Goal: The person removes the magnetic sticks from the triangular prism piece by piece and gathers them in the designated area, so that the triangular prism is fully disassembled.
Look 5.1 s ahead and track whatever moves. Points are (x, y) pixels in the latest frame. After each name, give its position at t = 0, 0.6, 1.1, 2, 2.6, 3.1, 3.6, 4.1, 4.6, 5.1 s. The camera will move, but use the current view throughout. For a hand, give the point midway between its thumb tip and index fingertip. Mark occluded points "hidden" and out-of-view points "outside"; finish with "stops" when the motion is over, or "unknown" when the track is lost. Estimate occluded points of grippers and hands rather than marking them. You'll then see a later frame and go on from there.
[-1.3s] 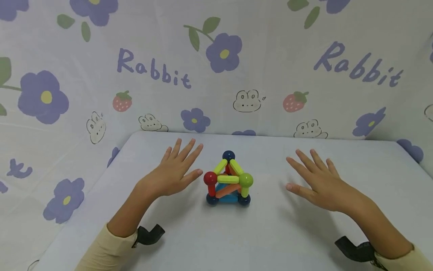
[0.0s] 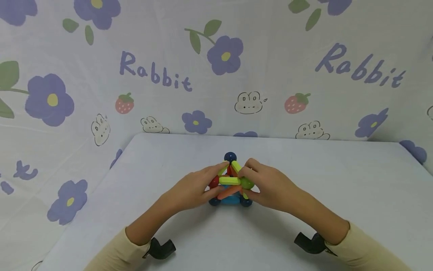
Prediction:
green magnetic ball: (247, 181) (253, 178) (260, 171) (261, 162) (263, 159) (260, 153) (257, 147) stops
left hand: (228, 173) (228, 173) (233, 176) (231, 182) (233, 179) (230, 173) stops
right hand: (243, 182) (245, 172) (256, 168) (256, 164) (258, 160) (258, 151) (257, 146) (256, 142) (257, 141) (262, 142)

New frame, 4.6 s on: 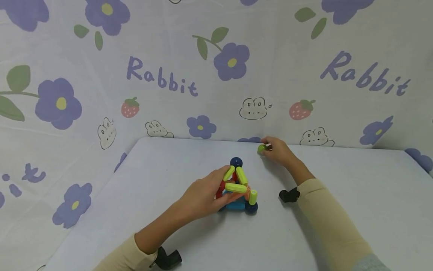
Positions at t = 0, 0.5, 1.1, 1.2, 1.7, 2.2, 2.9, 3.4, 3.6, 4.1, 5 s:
short lime magnetic stick: (253, 197) (253, 197) (253, 197) (253, 197) (260, 198) (263, 198) (267, 199) (269, 195) (271, 191) (275, 187) (288, 162)
right hand: (261, 146) (266, 147) (254, 180) (254, 185) (264, 188) (263, 191) (261, 194) (264, 190) (269, 187) (275, 184) (286, 161)

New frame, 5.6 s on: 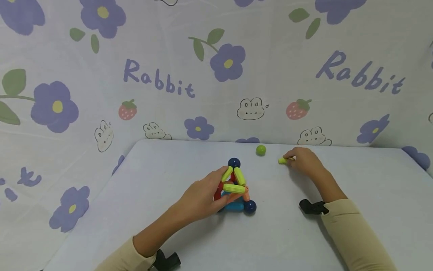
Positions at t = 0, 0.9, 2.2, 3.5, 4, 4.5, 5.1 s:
short lime magnetic stick: (239, 176) (239, 174) (258, 168) (288, 166) (286, 165) (287, 165) (289, 165)
right hand: (283, 158) (239, 172) (255, 167) (287, 162) (286, 162) (249, 171) (234, 188)

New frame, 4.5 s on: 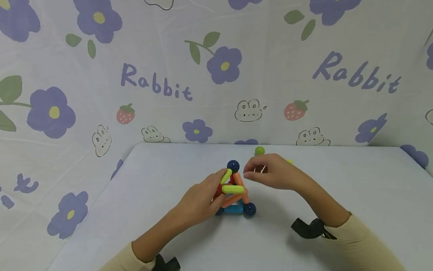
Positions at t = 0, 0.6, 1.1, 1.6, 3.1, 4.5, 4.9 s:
short lime magnetic stick: (233, 189) (232, 191) (241, 184) (262, 173) (286, 173) hidden (287, 170)
right hand: (247, 172) (233, 190) (243, 181) (263, 171) (286, 169) (251, 180) (238, 204)

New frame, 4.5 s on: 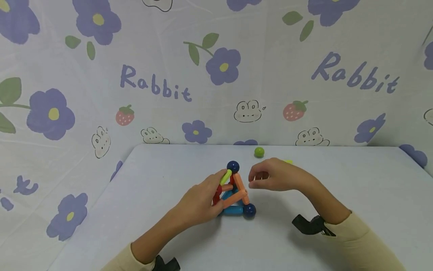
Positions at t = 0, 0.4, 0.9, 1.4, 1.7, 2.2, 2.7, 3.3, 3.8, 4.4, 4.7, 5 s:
long orange magnetic stick: (234, 199) (234, 207) (233, 220) (231, 225) (230, 224) (249, 241) (273, 229) (310, 174) (306, 164) stops
right hand: (251, 181) (237, 205) (235, 217) (230, 220) (230, 222) (243, 230) (272, 219) (303, 172) (300, 163) (297, 160) (291, 158) (281, 160)

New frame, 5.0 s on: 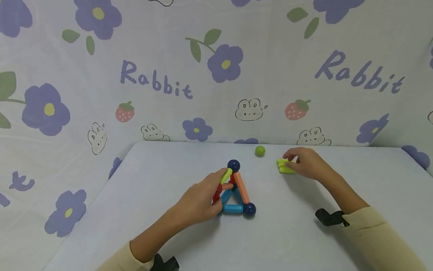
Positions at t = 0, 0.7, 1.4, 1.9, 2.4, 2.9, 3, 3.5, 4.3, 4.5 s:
long orange magnetic stick: (242, 188) (242, 188) (242, 188) (238, 189) (250, 177) (265, 168) (270, 167) (292, 159) (313, 171) (314, 172)
right hand: (282, 160) (241, 180) (240, 185) (238, 186) (247, 177) (263, 167) (266, 163) (284, 158) (305, 165) (307, 165)

